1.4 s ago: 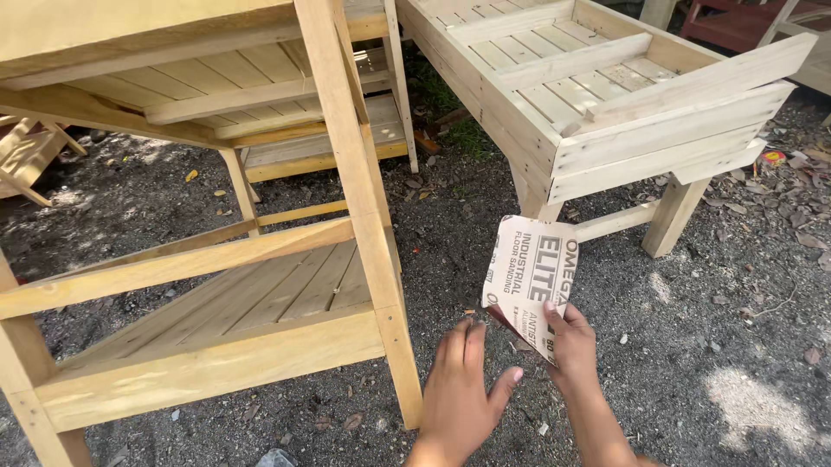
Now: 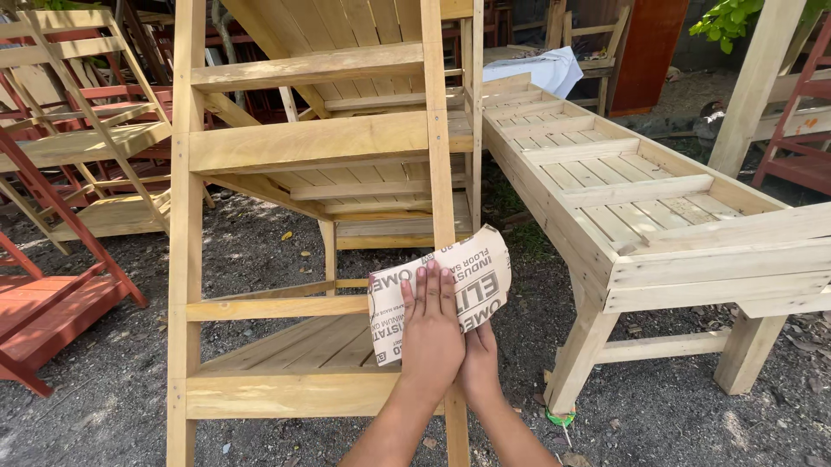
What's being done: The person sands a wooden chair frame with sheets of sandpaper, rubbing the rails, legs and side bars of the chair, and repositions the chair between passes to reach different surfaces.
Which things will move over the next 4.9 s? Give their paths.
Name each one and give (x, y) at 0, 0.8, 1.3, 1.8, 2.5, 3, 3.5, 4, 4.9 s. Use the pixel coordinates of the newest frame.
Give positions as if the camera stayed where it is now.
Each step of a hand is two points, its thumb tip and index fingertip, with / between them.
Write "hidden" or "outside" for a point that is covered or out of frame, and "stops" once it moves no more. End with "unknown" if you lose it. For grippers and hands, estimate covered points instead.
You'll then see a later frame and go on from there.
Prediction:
sandpaper sheet, dark red with printed back: (439, 293) (411, 216) (409, 217) (405, 257) (396, 227) (417, 261) (445, 252) (440, 228) (447, 205)
left hand: (460, 308)/(442, 255) (430, 215)/(439, 207) (425, 225)/(428, 226) (417, 246)/(425, 240) (378, 266)/(385, 243) (408, 282)/(441, 250) (432, 217)/(446, 221) (433, 203)/(443, 207) (426, 173)/(445, 179)
right hand: (468, 302)/(463, 276) (460, 301)/(469, 262) (460, 298)/(468, 264) (460, 301)/(468, 269) (462, 303)/(469, 274) (446, 299)/(470, 266) (444, 305)/(463, 267) (442, 305)/(452, 269) (450, 306)/(453, 270)

